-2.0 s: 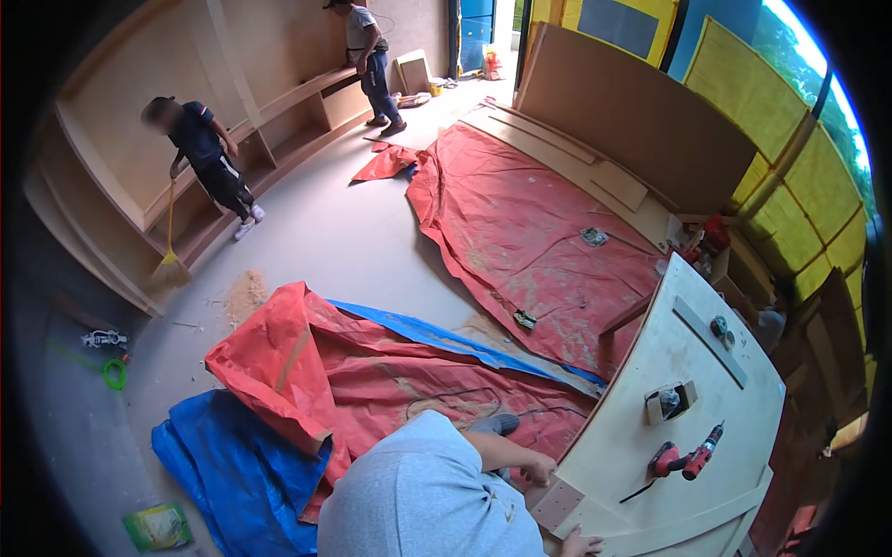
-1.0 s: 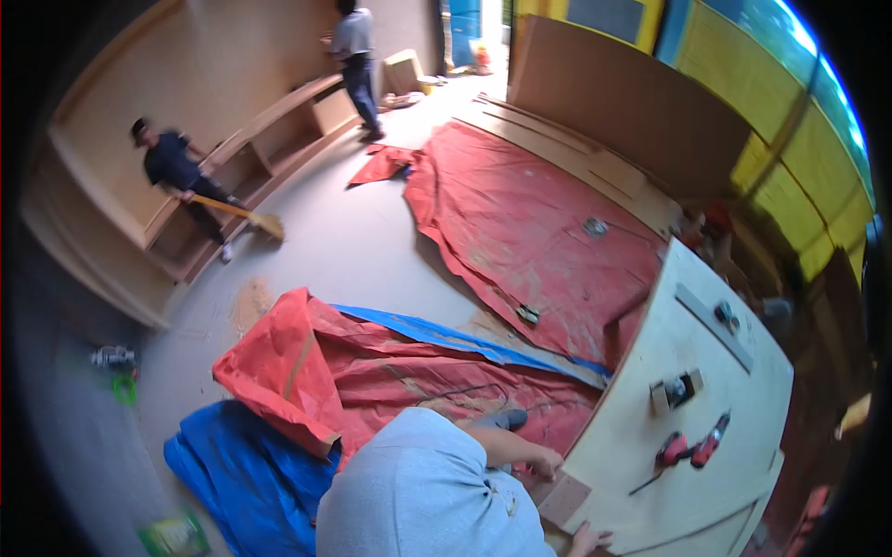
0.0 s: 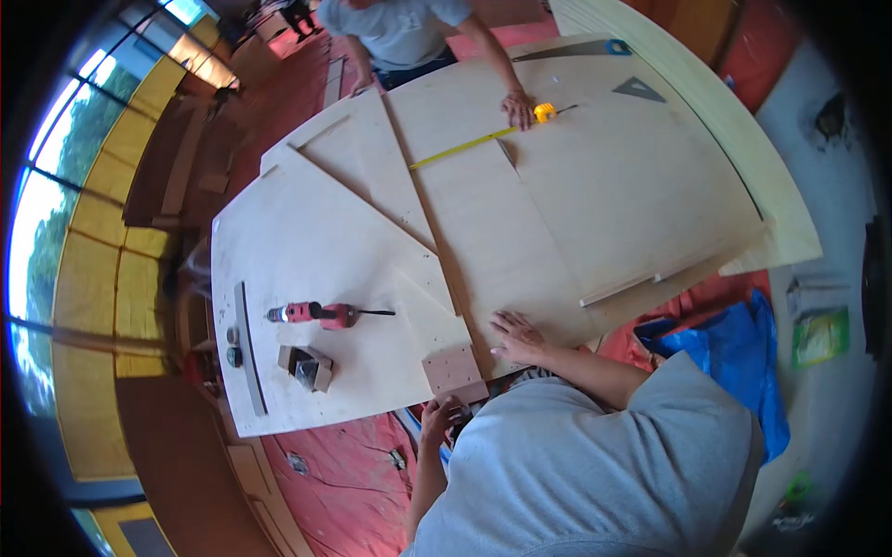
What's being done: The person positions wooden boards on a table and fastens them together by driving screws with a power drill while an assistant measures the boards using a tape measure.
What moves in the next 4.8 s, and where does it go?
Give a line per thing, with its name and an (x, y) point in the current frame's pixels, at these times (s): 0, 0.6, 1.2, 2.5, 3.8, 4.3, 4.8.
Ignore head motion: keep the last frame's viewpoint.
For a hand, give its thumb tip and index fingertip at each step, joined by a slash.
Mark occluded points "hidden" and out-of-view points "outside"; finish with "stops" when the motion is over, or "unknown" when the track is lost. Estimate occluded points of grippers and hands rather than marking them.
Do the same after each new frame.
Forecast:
wooden board frame with diagonal brace: (413, 237) (377, 256) stops
left hand: (450, 398)/(452, 398) (413, 405)/(415, 406) stops
right hand: (494, 352)/(492, 323) (483, 346)/(481, 317) (489, 344)/(481, 316) (492, 344)/(484, 317) (511, 327)/(508, 302) stops

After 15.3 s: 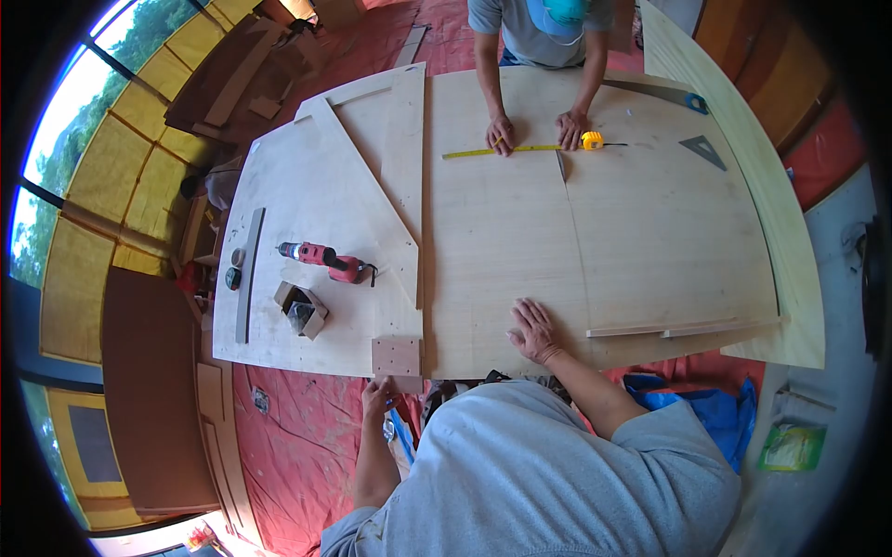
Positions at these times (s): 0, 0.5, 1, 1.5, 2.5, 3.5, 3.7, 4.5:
right hand: (510, 335)/(514, 308) (509, 334)/(514, 309) (509, 334)/(514, 308) (509, 334)/(513, 308) (510, 333)/(514, 308) (506, 331)/(512, 307) (500, 329)/(509, 304) (476, 323)/(492, 295)

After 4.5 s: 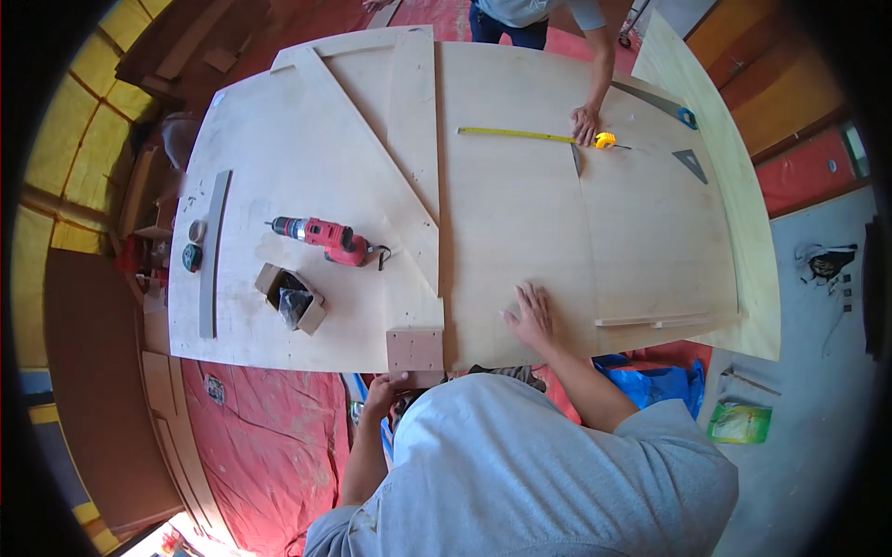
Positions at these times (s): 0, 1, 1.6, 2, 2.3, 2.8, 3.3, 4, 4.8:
wooden board frame with diagonal brace: (414, 209) (414, 208) (425, 206) (431, 205) (433, 205) (433, 204) (434, 206) (434, 201) (439, 209)
left hand: (406, 376)/(410, 378) (406, 374)/(410, 374) (420, 374)/(426, 377) (428, 374)/(432, 377) (431, 374)/(434, 376) (431, 373)/(434, 376) (431, 374)/(434, 376) (429, 376)/(431, 375) (285, 281)/(287, 280)
right hand: (504, 313)/(520, 285) (428, 261)/(444, 252) (419, 266)/(451, 224) (427, 263)/(458, 223) (431, 264)/(461, 224) (433, 264)/(463, 224) (437, 270)/(466, 228) (385, 267)/(399, 220) (328, 259)/(330, 252)

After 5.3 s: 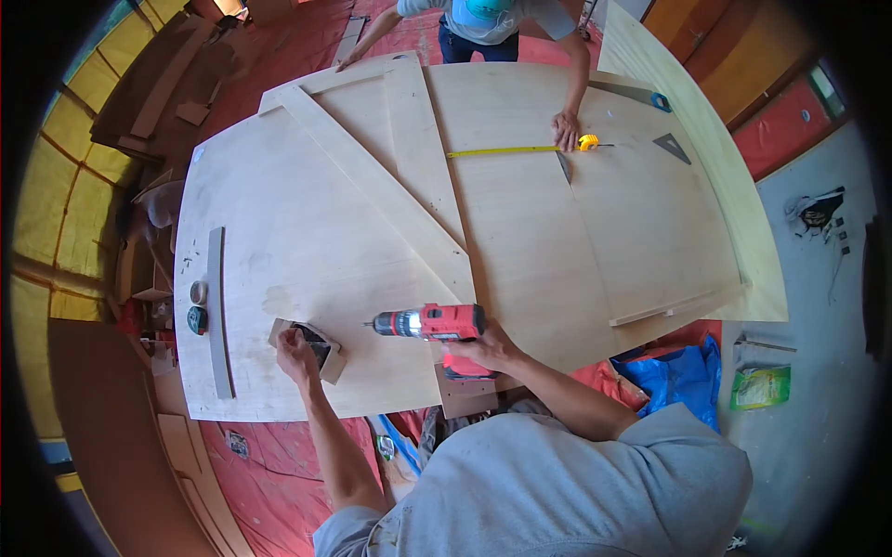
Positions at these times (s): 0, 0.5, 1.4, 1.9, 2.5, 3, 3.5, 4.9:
red cordless drill: (443, 326) (532, 340) (550, 366) (521, 365) (484, 343) (482, 338) (478, 342) (475, 347)
small dark screw: hidden (445, 335) (482, 373) (469, 364) (444, 346) (445, 345) hidden hidden
left hand: (301, 331)/(298, 333) (429, 342)/(433, 334) (476, 373)/(484, 371) (468, 366)/(471, 361) (444, 364)/(447, 340) (444, 363)/(447, 340) (449, 359)/(419, 341) (445, 359)/(415, 341)
right hand: (447, 348)/(441, 326) (531, 365)/(526, 339) (553, 388)/(551, 366) (519, 385)/(519, 366) (486, 362)/(492, 352) (484, 360)/(491, 354) (481, 359)/(485, 351) (472, 366)/(480, 356)

